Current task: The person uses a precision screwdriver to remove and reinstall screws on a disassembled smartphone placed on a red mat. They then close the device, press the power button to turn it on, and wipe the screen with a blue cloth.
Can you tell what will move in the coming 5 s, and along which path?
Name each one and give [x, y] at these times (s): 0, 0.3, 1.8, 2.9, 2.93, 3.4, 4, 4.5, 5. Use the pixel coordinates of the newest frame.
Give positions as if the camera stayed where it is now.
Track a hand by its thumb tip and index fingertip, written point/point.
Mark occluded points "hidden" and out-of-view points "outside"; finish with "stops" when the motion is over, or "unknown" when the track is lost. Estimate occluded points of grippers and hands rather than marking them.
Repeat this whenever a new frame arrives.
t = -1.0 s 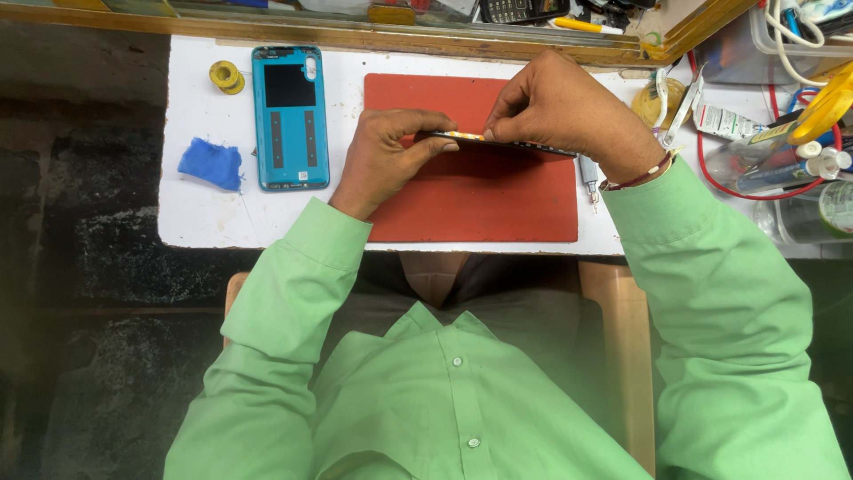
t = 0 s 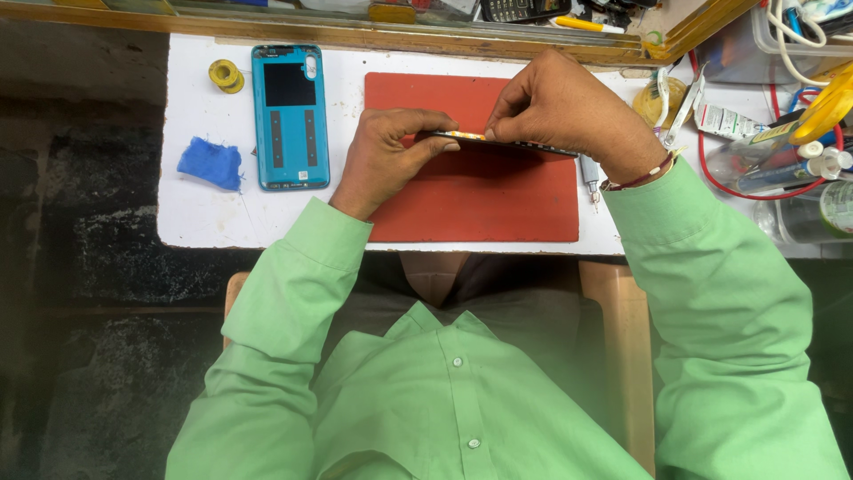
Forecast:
black Redmi smartphone: [504, 144] [503, 144] [503, 144] [503, 146] [504, 147] [504, 146] [502, 146] [501, 99] [547, 108]
left hand: [460, 143]/[459, 124] [460, 144]/[460, 124] [461, 144]/[460, 124] [458, 147]/[459, 127] [458, 147]/[458, 127] [459, 145]/[459, 125] [460, 141]/[459, 122] [453, 109]/[438, 51] [457, 158]/[459, 131]

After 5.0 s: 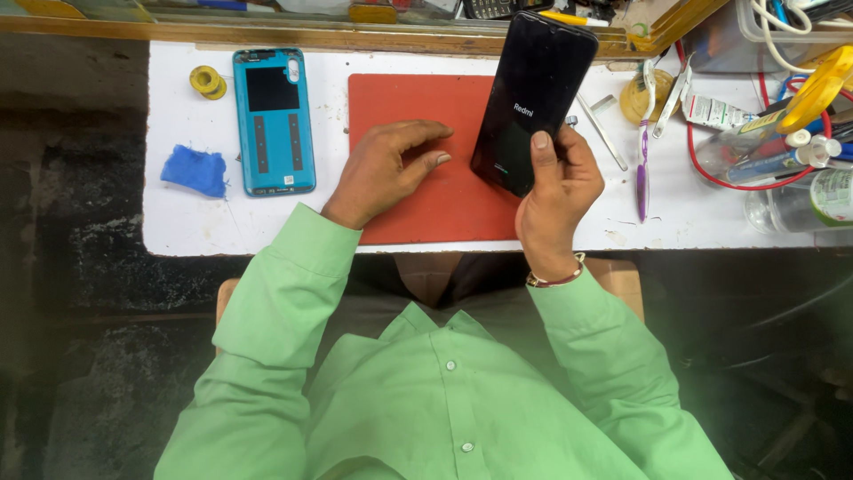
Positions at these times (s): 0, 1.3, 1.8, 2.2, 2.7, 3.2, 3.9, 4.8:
black Redmi smartphone: [533, 104] [479, 117] [472, 148] [466, 168] stops
small blue cloth: [195, 171] [195, 171] [195, 171] [195, 171] [195, 171] [390, 235] [471, 182] [452, 193]
left hand: [447, 157]/[448, 129] [447, 136]/[459, 109] [399, 85]/[395, 63] [364, 164]/[357, 143] [228, 184]/[171, 148] [378, 239]/[384, 226] [410, 210]/[399, 130] [412, 208]/[396, 125]
right hand: [539, 134]/[543, 118] [503, 125]/[489, 110] [487, 130]/[471, 116] [468, 144]/[462, 129] [447, 169]/[443, 140] [413, 269]/[420, 233] [420, 235]/[473, 169] [416, 252]/[463, 173]

